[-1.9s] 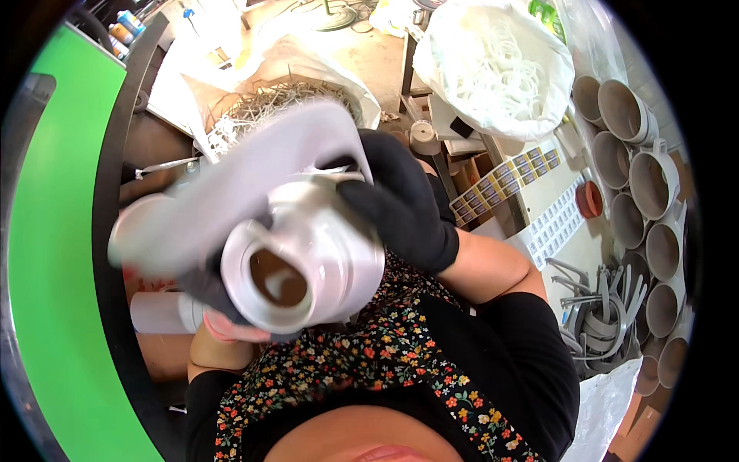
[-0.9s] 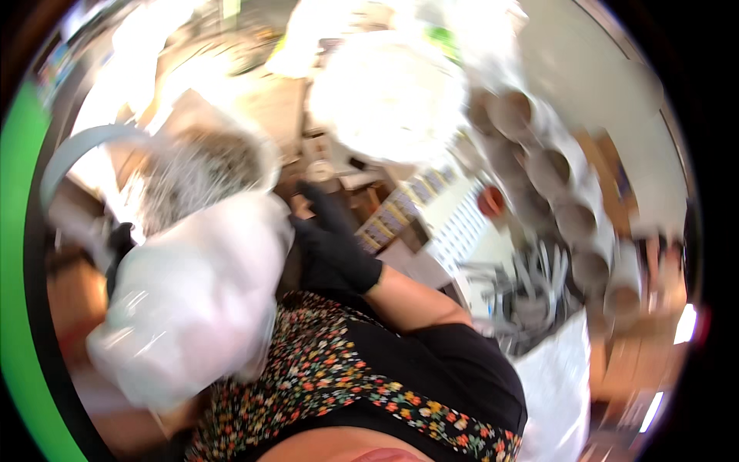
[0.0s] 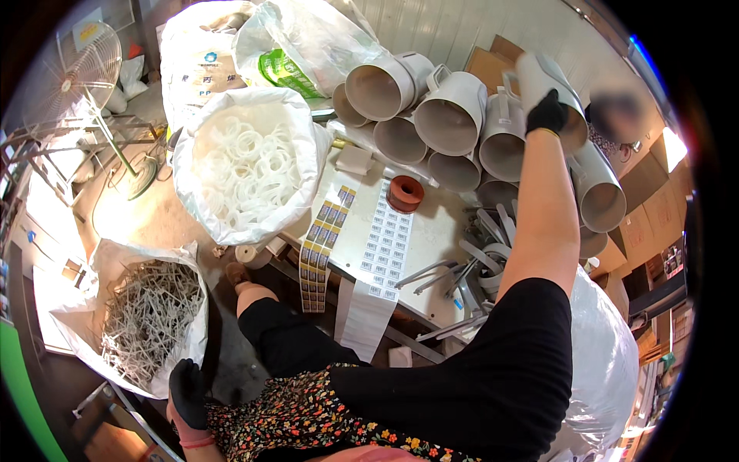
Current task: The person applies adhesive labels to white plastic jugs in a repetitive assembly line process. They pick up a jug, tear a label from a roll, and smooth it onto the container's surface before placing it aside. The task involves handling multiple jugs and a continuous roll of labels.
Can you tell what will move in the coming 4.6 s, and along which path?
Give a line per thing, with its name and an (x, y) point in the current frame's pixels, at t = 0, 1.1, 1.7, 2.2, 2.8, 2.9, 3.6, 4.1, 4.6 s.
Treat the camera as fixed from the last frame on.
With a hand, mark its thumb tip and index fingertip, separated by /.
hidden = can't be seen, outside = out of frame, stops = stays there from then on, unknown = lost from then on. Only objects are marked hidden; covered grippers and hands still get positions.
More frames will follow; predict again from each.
white plastic jug: (552, 102) (547, 147) stops
white plastic jug: outside outside outside outside outside outside outside (144, 412) (195, 417)
left hand: (181, 380)/(184, 363) (165, 437)/(163, 424) outside outside outside outside outside (183, 410)/(124, 386) (257, 402)/(210, 375)
right hand: (536, 89)/(542, 87) (408, 91)/(406, 82) (331, 173)/(329, 162) (333, 164)/(332, 158) (254, 241)/(245, 237) (256, 251)/(245, 247) (246, 341)/(231, 336) (193, 418)/(159, 412) (256, 410)/(231, 401)

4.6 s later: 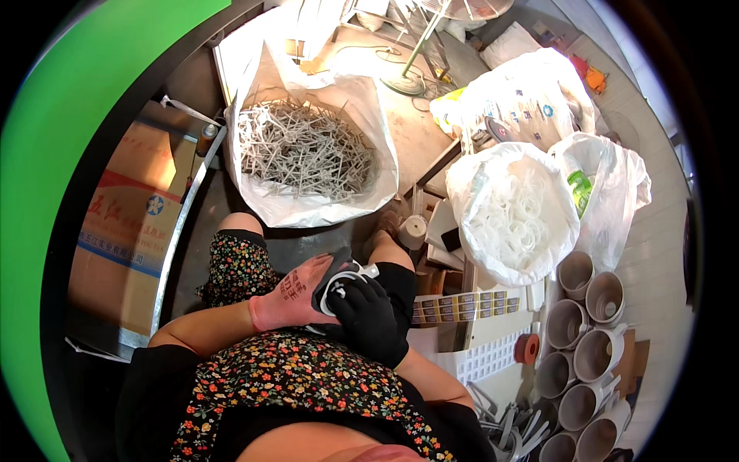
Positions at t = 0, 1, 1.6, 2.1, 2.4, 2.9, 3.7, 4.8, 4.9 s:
white plastic jug: (346, 291) (351, 201) (341, 273) (328, 277) (340, 280) (329, 283) (284, 195) (278, 226) (294, 229)
left hand: (339, 322)/(343, 263) (336, 264)/(345, 235) (340, 300)/(342, 229) (342, 337)/(373, 286) (338, 349)/(374, 312) (332, 221)/(338, 196) (315, 104)/(323, 115) (258, 122)/(270, 125) (268, 119)/(279, 120)
right hand: (330, 325)/(331, 299) (502, 217)/(506, 214) (359, 283)/(362, 265) (351, 338)/(347, 328) (352, 347)/(352, 345) (352, 352)/(347, 343) (454, 366)/(466, 364) (462, 358)/(467, 359) (462, 335)/(467, 330)

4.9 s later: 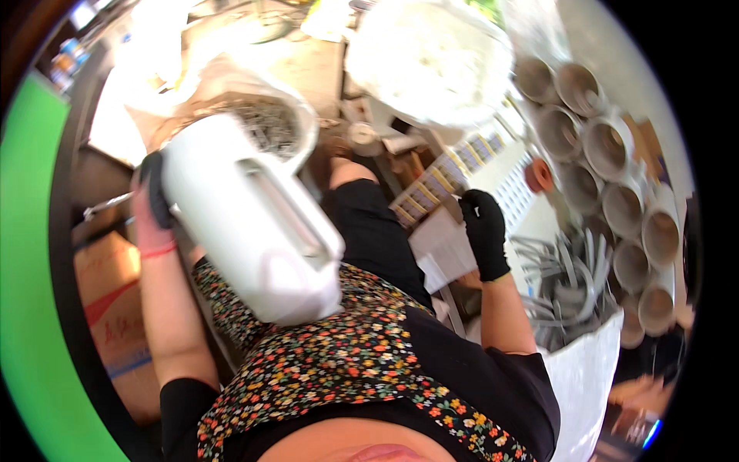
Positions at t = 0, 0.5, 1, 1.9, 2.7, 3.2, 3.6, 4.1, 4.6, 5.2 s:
white plastic jug: (252, 219) (260, 212) (335, 165) (304, 205) (298, 211) (258, 233) (254, 235) (238, 219) (273, 194) (294, 198)
blue and gold brand label: hidden hidden hidden (486, 146) (398, 136) (262, 202) (265, 204) hidden hidden hidden
left hand: (153, 161)/(163, 153) (170, 134)/(178, 123) (209, 190)/(214, 171) (256, 110)/(258, 105) (251, 109)/(255, 97) (216, 134)/(209, 109) (238, 209)/(220, 126) (93, 225)/(90, 176) (203, 178)/(167, 124) (242, 184)/(211, 127)
right hand: (461, 203)/(462, 195) (280, 143)/(264, 79) (348, 156)/(332, 138) (487, 142)/(493, 136) (416, 141)/(417, 131) (284, 192)/(285, 184) (285, 197)/(289, 187) (326, 174)/(323, 145) (432, 189)/(432, 172) (551, 256)/(547, 253)

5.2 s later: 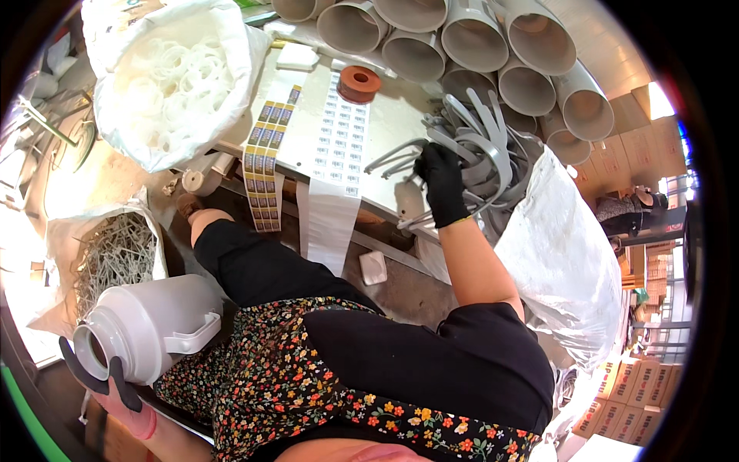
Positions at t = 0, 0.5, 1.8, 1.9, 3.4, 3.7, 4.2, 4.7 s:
white plastic jug: (150, 326) (149, 346) (181, 398) (185, 392) (176, 376) (174, 368) (120, 411) (149, 382)
gray curved carry handle: (453, 143) (481, 91) (65, 310) (66, 318) (76, 273) (70, 266) hidden (185, 295)
left hand: (112, 359)/(68, 337) (124, 387)/(72, 367) (226, 445)/(159, 430) (226, 454)/(157, 430) (135, 365)/(125, 343) (137, 358)/(130, 335) (104, 413)/(87, 391) (134, 406)/(125, 381)
right hand: (428, 148)/(422, 148) (487, 109)/(496, 92) (123, 318)/(131, 324) (123, 325)/(125, 324) (146, 304)/(132, 269) (180, 415)/(155, 402) (166, 277)/(147, 259) (177, 293)/(172, 313)

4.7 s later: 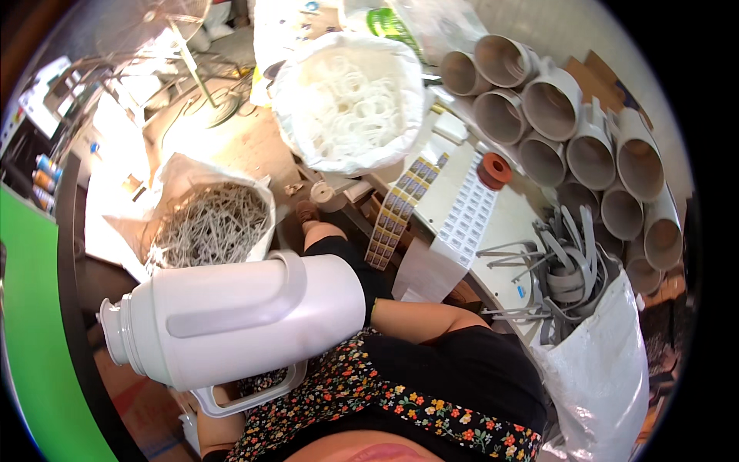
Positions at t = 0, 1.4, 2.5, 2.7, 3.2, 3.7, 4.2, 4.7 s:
white plastic jug: (237, 321) (582, 87) stops
white plastic jug: hidden (193, 430) (185, 421) (150, 389) (220, 310) (235, 310) (273, 342) (247, 331)
left hand: (186, 335)/(194, 312) (205, 325)/(212, 312) (200, 435)/(196, 432) (174, 396)/(167, 391) (214, 388)/(205, 371) (222, 361)/(226, 349) (246, 403)/(243, 395) (280, 359)/(244, 315)
right hand: (286, 272)/(270, 286) (481, 121)/(486, 108) (312, 299)/(303, 295) (306, 302)/(296, 298) (327, 232)/(323, 209) (376, 211)/(357, 218) (373, 267)/(365, 275) (283, 355)/(275, 343)

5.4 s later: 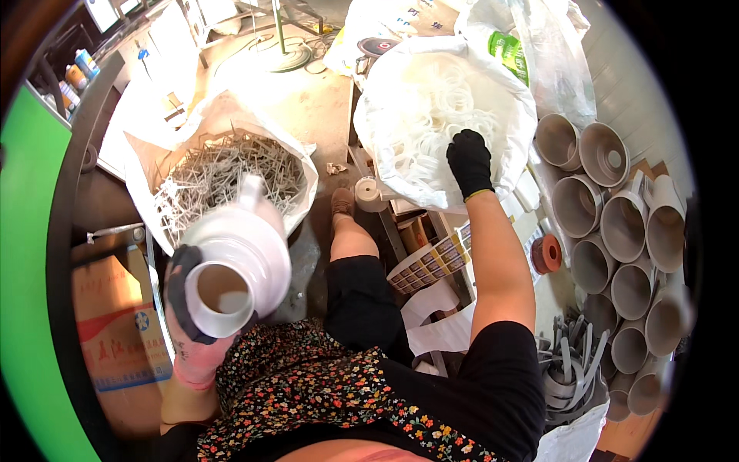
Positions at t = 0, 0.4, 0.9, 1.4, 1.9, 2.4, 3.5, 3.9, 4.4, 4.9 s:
white plastic jug: (234, 263) (262, 328) (253, 351) (274, 350) (294, 319) (276, 282) (185, 381) (220, 350) (251, 394) (280, 398)
small white sticker: hidden hidden hidden hidden hidden (487, 328) (246, 244) hidden hidden hidden
left hand: (253, 309)/(183, 263) (286, 344)/(255, 289) (313, 375)/(297, 319) (320, 391)/(328, 348) (236, 270)/(239, 263) (181, 212)/(195, 208) (146, 224)/(161, 218) (131, 221)/(152, 205) (180, 214)/(205, 197) (218, 257)/(248, 249)
right hand: (452, 145)/(458, 141) (352, 271)/(351, 256) (323, 369)/(306, 358) (335, 383)/(332, 379) (416, 356)/(417, 345) (480, 333)/(494, 323) (251, 247)/(253, 235) (301, 252)/(293, 240) (309, 203)/(281, 174) (301, 263)/(294, 243)

